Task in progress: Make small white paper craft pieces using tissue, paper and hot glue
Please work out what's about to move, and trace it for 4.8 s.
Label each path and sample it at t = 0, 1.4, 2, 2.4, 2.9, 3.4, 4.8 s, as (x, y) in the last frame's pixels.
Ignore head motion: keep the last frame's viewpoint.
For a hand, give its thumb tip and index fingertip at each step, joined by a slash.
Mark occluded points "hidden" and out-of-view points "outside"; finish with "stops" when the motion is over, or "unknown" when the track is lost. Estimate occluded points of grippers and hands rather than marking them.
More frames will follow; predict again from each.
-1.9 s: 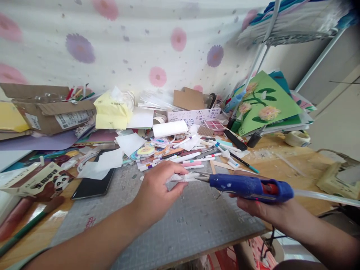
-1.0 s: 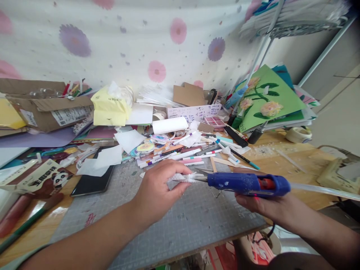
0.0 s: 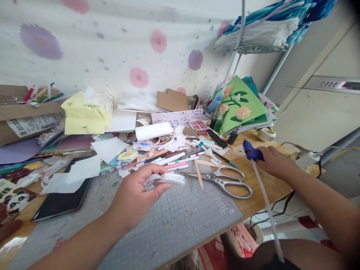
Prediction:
blue hot glue gun: (253, 152) (255, 162) stops
round white tissue craft piece: (170, 178) (175, 194) (163, 174) (166, 179) (171, 189) (171, 191) (170, 202)
wooden craft stick: (199, 175) hidden (205, 179) (208, 176) (215, 167) (213, 172) (208, 182)
left hand: (166, 181)/(167, 174) (171, 196)/(178, 190) (161, 176)/(163, 170) (162, 181)/(169, 176) (167, 190)/(176, 186) (170, 191)/(178, 184) (173, 193)/(169, 189)
right hand: (254, 157)/(255, 155) (193, 187)/(188, 190) (203, 172)/(199, 171) (207, 175)/(201, 174) (209, 172)/(208, 171) (200, 180)/(199, 181) (208, 181)/(205, 176)

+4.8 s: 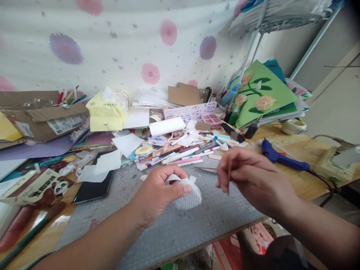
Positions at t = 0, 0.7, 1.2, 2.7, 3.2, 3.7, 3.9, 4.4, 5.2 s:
round white tissue craft piece: (188, 195) (189, 195) (195, 188) (205, 234) (164, 152) (197, 197) (195, 194) (198, 200) (204, 203)
wooden craft stick: (229, 177) (212, 156) (211, 163) hidden (202, 178) stops
small white paper strip: hidden hidden hidden (176, 174) (206, 166) (200, 181) (202, 180) (205, 181) (200, 188)
left hand: (191, 187)/(186, 183) (193, 183)/(188, 180) (179, 165)/(178, 162) (199, 238)/(202, 221) (163, 154)/(161, 152) (191, 193)/(190, 189) (189, 190)/(188, 185) (190, 196)/(190, 188) (200, 205)/(193, 193)
right hand: (229, 177)/(227, 171) (199, 176)/(199, 177) (200, 184)/(209, 185) (178, 175)/(181, 179) (208, 168)/(213, 172) (203, 178)/(205, 181) (204, 177)/(201, 185) (212, 179)/(211, 182) (204, 193)/(206, 192)

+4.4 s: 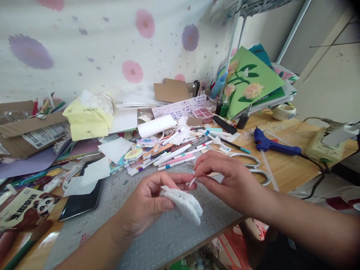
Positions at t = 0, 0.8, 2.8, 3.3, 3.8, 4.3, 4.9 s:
blue hot glue gun: (273, 146) (273, 146) (274, 130) (245, 182) (241, 185) (243, 191) (246, 202)
round white tissue craft piece: (184, 204) (192, 205) (175, 178) (172, 180) (174, 182) (173, 181) (172, 178)
small white paper strip: (192, 181) (186, 190) (172, 166) (172, 165) (171, 169) (172, 166) (172, 165)
left hand: (176, 200)/(175, 192) (189, 208)/(181, 196) (172, 183)/(172, 175) (171, 184)/(172, 176) (174, 186)/(173, 177) (174, 186)/(172, 178) (173, 186)/(169, 176)
right hand: (201, 178)/(199, 181) (191, 195)/(193, 193) (263, 142)/(255, 141) (237, 203)/(223, 178) (230, 201)/(223, 180) unknown

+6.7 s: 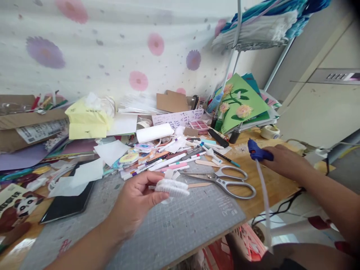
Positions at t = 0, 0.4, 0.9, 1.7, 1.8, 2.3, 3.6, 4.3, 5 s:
blue hot glue gun: (258, 152) (254, 163) stops
round white tissue craft piece: (172, 188) (182, 209) (181, 210) (173, 193) (176, 194) (163, 177) (172, 193) (175, 204) (170, 199)
wooden craft stick: (197, 185) (197, 185) (197, 185) (197, 185) (197, 185) (183, 187) (207, 170) (209, 179) (224, 162)
small white paper strip: (172, 175) (184, 190) (184, 189) (175, 186) (176, 185) (157, 172) (177, 182) (178, 188) (174, 184)
left hand: (169, 193)/(165, 184) (179, 213)/(180, 201) (180, 215)/(181, 203) (176, 202)/(173, 192) (174, 199)/(169, 189) (159, 182)/(154, 175) (169, 199)/(171, 188) (174, 198)/(173, 192) (170, 192)/(169, 191)
right hand: (256, 157)/(257, 154) (226, 171)/(221, 168) (190, 183)/(194, 189) (199, 201)/(179, 191) (201, 185)/(184, 178) (196, 187)/(195, 190) (198, 178)/(195, 170) (195, 186)/(194, 189) (217, 163)/(220, 166)

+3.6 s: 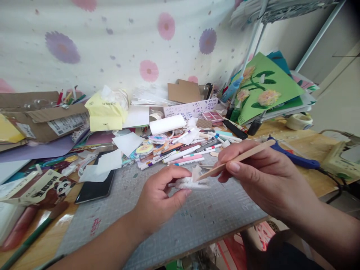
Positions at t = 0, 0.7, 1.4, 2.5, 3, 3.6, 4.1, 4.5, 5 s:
round white tissue craft piece: (191, 184) (195, 195) (189, 189) (195, 194) (198, 195) (193, 186) (191, 184) stops
wooden craft stick: (235, 160) (235, 171) (254, 153) (214, 167) (218, 163) (228, 161) (240, 158) (254, 156) (234, 163)
small white paper strip: (196, 173) (198, 179) (192, 175) (197, 182) (203, 180) (203, 175) (200, 172) (197, 169) (197, 169)
left hand: (188, 190)/(190, 179) (194, 189)/(191, 183) (190, 182)/(187, 181) (195, 189)/(191, 186) (193, 190)/(191, 183) (190, 183)/(187, 178) (189, 183)/(183, 174) (186, 181)/(181, 173) (190, 187)/(181, 177)
right hand: (228, 169)/(220, 161) (220, 178)/(219, 180) (246, 154)/(252, 156) (199, 183)/(206, 187) (204, 174)/(211, 184) (214, 179)/(215, 185) (226, 170)/(214, 179) (252, 143)/(241, 154) (231, 154)/(225, 165)

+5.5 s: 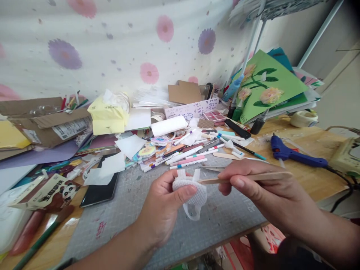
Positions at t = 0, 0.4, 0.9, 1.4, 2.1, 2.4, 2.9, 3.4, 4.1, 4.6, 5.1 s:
round white tissue craft piece: (191, 192) (189, 191) (189, 195) (191, 193) (217, 210) (225, 215) (219, 219) (215, 214) (203, 205) (196, 200) (214, 203)
wooden craft stick: (245, 178) (237, 174) (221, 164) (221, 156) (231, 175) (242, 179) (250, 182) hidden hidden (273, 179) (245, 174)
left hand: (198, 185)/(194, 175) (194, 182)/(191, 176) (197, 184)/(193, 185) (198, 183)/(196, 181) (210, 199)/(203, 200) (214, 215)/(207, 201) (195, 233)/(225, 245) (211, 213)/(204, 209) (204, 210)/(195, 216) (193, 202)/(190, 199) (214, 209)/(206, 208)
right hand: (229, 179)/(220, 182) (225, 174)/(220, 186) (209, 170)/(203, 173) (203, 167)/(202, 169) (216, 200)/(220, 195) (229, 216)/(235, 205) (239, 192)/(236, 203) (232, 187)/(223, 169) (225, 190)/(229, 200) (251, 201)/(250, 206) (230, 195)/(219, 182)

